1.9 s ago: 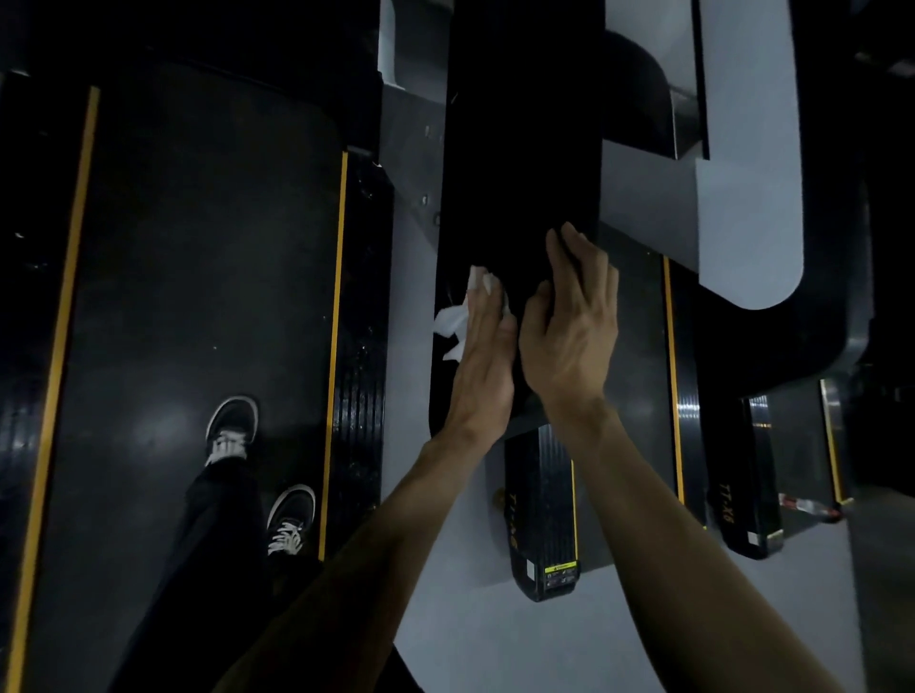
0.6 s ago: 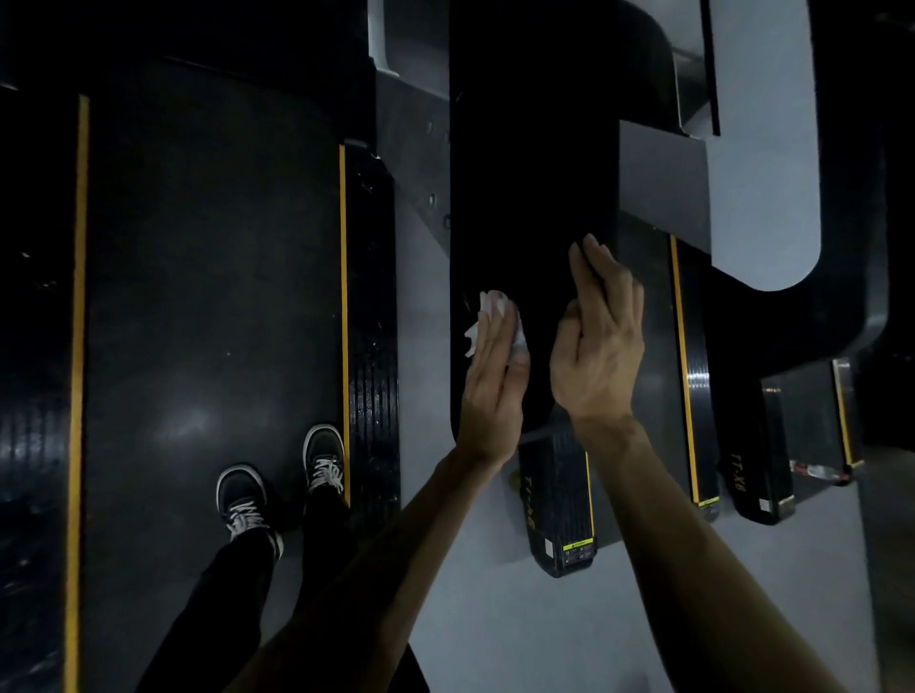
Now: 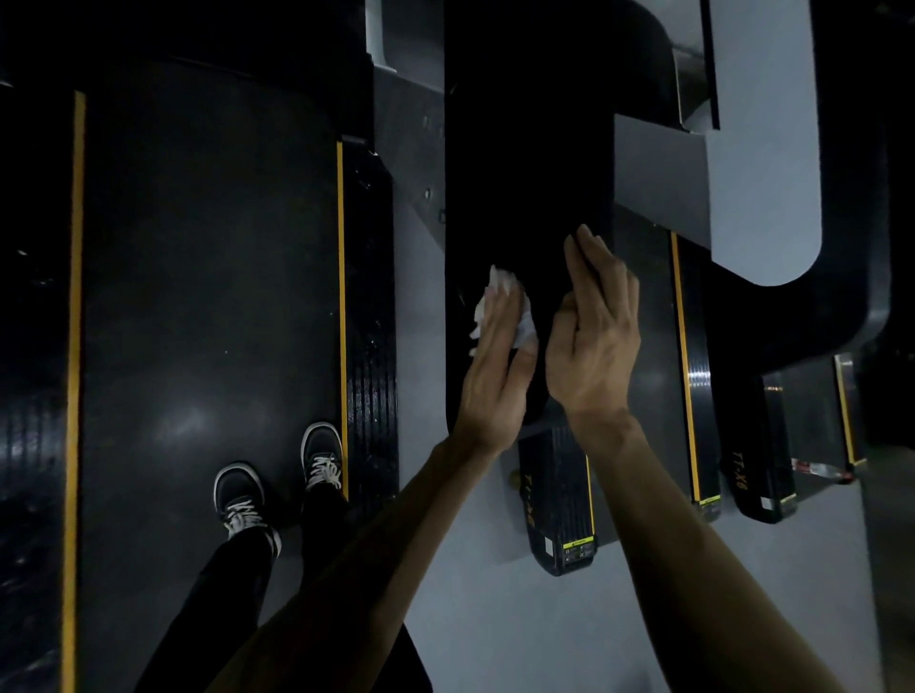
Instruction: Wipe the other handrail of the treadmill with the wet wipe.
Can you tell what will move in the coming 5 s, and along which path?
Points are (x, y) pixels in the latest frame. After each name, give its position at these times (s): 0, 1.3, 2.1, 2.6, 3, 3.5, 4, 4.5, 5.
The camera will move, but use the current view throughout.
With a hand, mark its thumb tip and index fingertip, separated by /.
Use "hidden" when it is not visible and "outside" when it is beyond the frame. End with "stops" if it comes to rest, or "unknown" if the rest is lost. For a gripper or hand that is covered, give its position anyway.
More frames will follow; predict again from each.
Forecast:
white wet wipe: (500, 310) (466, 290) (450, 269) (457, 253) (453, 290) (444, 267) (456, 239) (487, 277) (471, 277)
left hand: (524, 335)/(508, 286) (490, 288)/(473, 271) (476, 270)/(466, 257) (478, 257)/(471, 245) (481, 299)/(483, 307) (465, 267)/(465, 268) (489, 239)/(473, 217) (508, 279)/(488, 253) (490, 277)/(485, 271)
right hand: (581, 293)/(577, 242) (547, 302)/(576, 242) (547, 303)/(570, 246) (545, 309)/(561, 249) (547, 310)/(558, 249) (548, 308)/(570, 245) (551, 311)/(569, 250) stops

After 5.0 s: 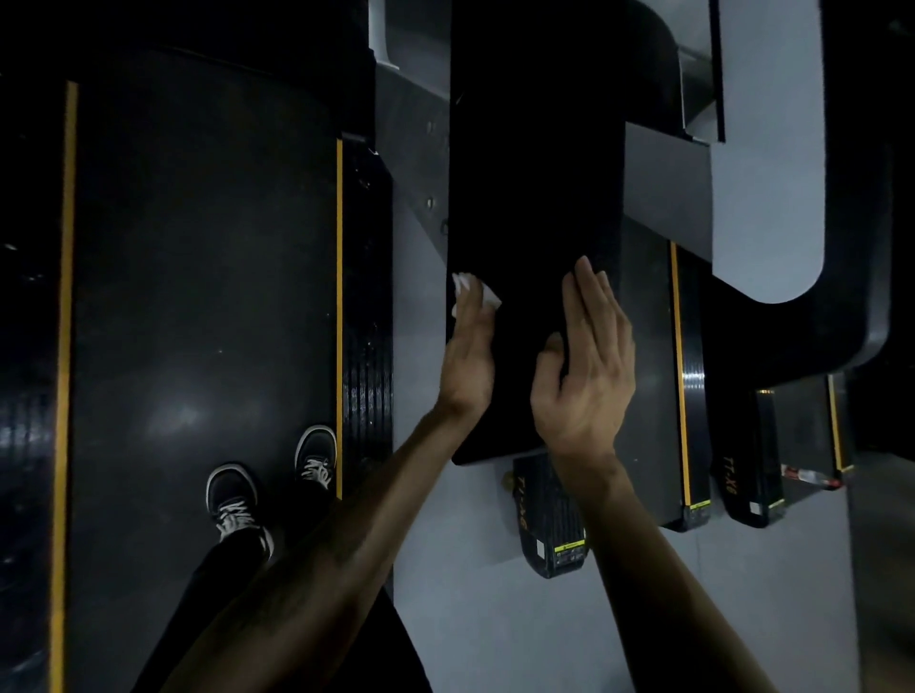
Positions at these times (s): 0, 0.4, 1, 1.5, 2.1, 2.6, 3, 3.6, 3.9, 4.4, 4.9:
white wet wipe: (473, 296) (482, 254) (515, 247) (528, 273) (509, 284) (492, 217) (512, 213) (492, 252) (490, 200) (500, 223) (479, 243)
left hand: (493, 298)/(488, 289) (510, 249)/(493, 233) (541, 268)/(527, 219) (548, 304)/(536, 257) (531, 310)/(523, 259) (512, 234)/(498, 193) (522, 231)/(528, 196) (501, 268)/(505, 235) (499, 206)/(496, 183) (507, 245)/(508, 205) (498, 260)/(481, 232)
right hand: (562, 338)/(577, 278) (575, 332)/(576, 277) (589, 329)/(588, 280) (583, 325)/(587, 280) (583, 326)/(582, 279) (560, 322)/(582, 267) (550, 244)/(581, 179) (534, 244)/(583, 175) stops

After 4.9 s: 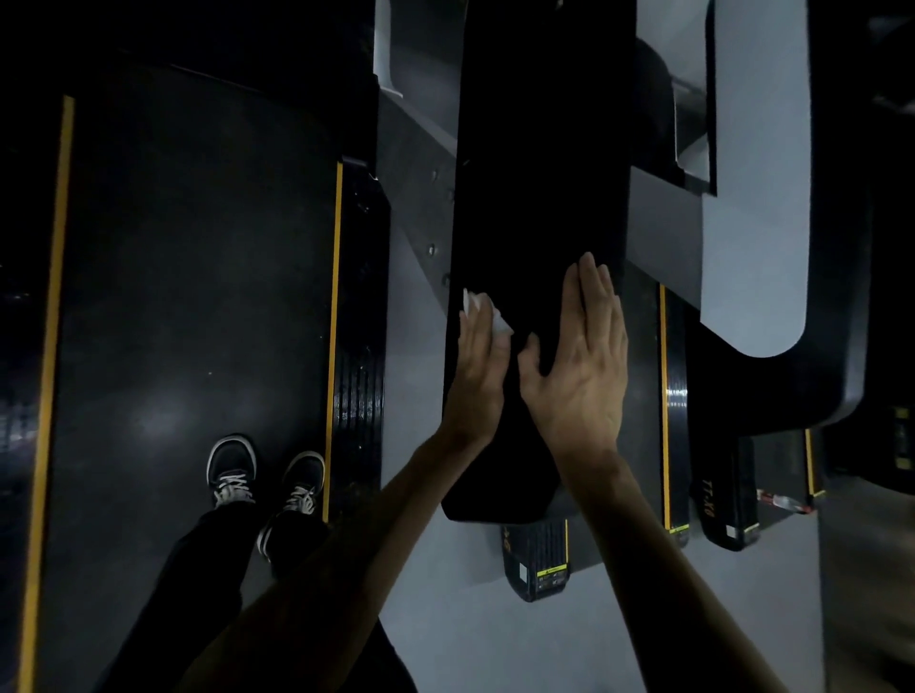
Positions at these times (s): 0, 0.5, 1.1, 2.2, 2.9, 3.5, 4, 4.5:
white wet wipe: (483, 316) (462, 296) (461, 289) (478, 280) (483, 286) (459, 296) (474, 251) (539, 230)
left hand: (502, 336)/(485, 301) (483, 310)/(470, 290) (490, 294)/(468, 272) (504, 286)/(487, 265) (513, 304)/(491, 269) (488, 301)/(474, 284) (507, 256)/(474, 229) (550, 267)/(540, 215)

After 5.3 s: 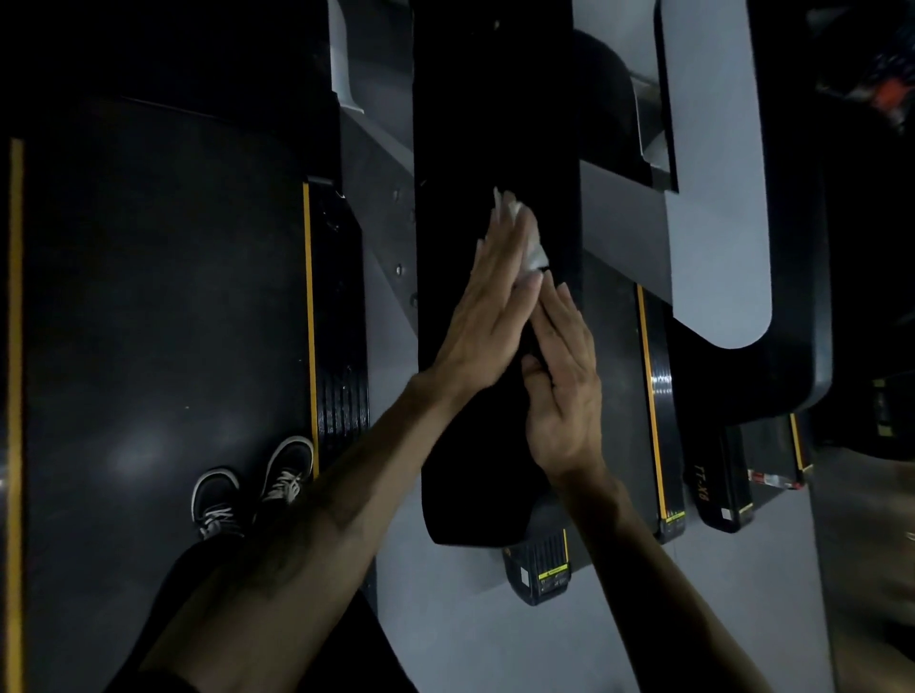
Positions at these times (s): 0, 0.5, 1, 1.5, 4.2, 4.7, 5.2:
white wet wipe: (519, 237) (480, 272) (472, 190) (465, 247) hidden (436, 208) (429, 257)
left hand: (537, 265)/(515, 215) (494, 294)/(477, 252) (491, 209)/(468, 169) (470, 271)/(466, 238) unknown
right hand: (535, 360)/(538, 295) (522, 365)/(540, 287) (510, 306)/(541, 237) (511, 279)/(540, 202) unknown

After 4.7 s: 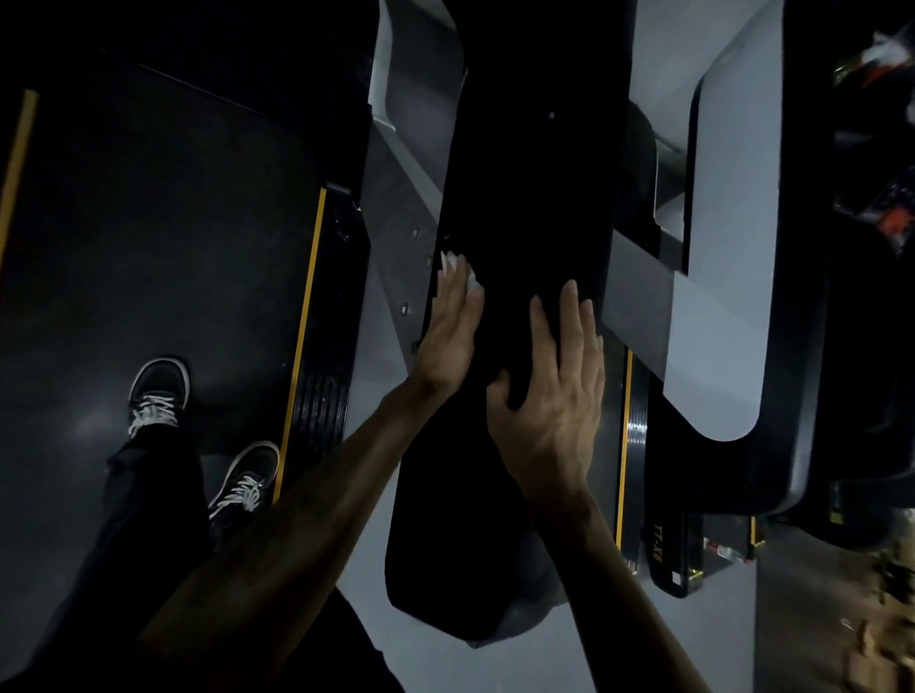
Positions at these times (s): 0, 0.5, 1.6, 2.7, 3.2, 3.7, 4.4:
white wet wipe: (457, 274) (441, 318) (455, 270) (482, 302) (506, 228) (533, 240) (494, 246)
left hand: (479, 287)/(461, 258) (469, 330)/(461, 303) (481, 278)/(458, 251) (506, 335)/(488, 289) (526, 251)/(511, 207) (539, 271)/(533, 228) (505, 269)/(499, 235)
right hand: (511, 371)/(544, 299) (511, 368)/(547, 300) (513, 365)/(547, 300) (552, 357)/(558, 309) (566, 370)/(566, 314) (540, 350)/(567, 295) (525, 300)/(541, 242)

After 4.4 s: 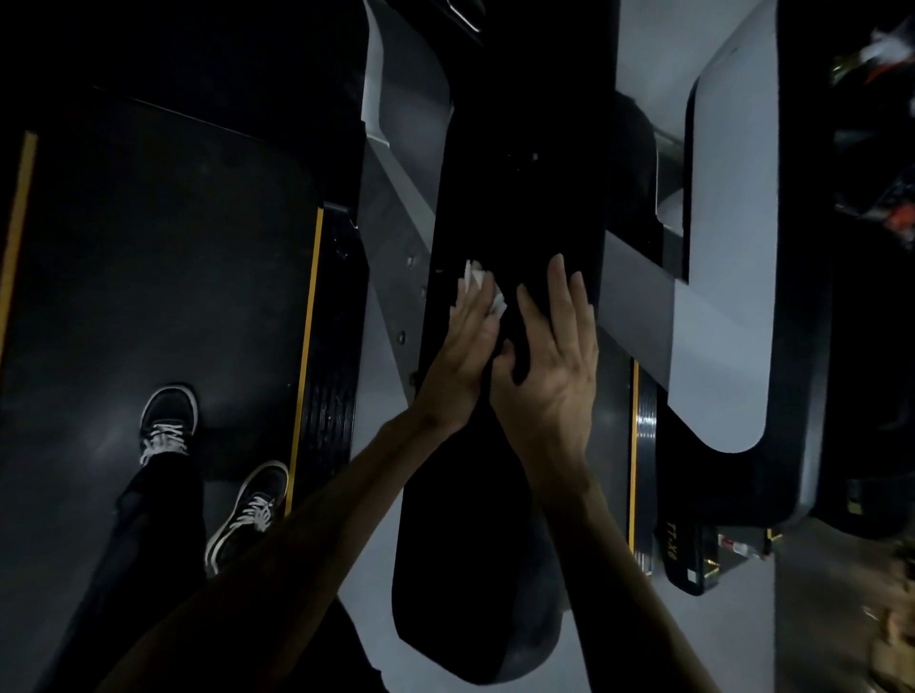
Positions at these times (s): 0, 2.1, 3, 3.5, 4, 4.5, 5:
white wet wipe: (482, 289) (435, 296) (456, 258) (458, 229) (460, 198) (465, 252) (451, 240)
left hand: (493, 314)/(487, 275) (467, 311)/(449, 284) (488, 281)/(468, 242) unknown
right hand: (515, 343)/(528, 286) (502, 340)/(522, 289) (500, 337)/(518, 285) (503, 305)/(520, 255) (506, 313)/(521, 260) (511, 304)/(525, 256) (516, 301)/(531, 257)

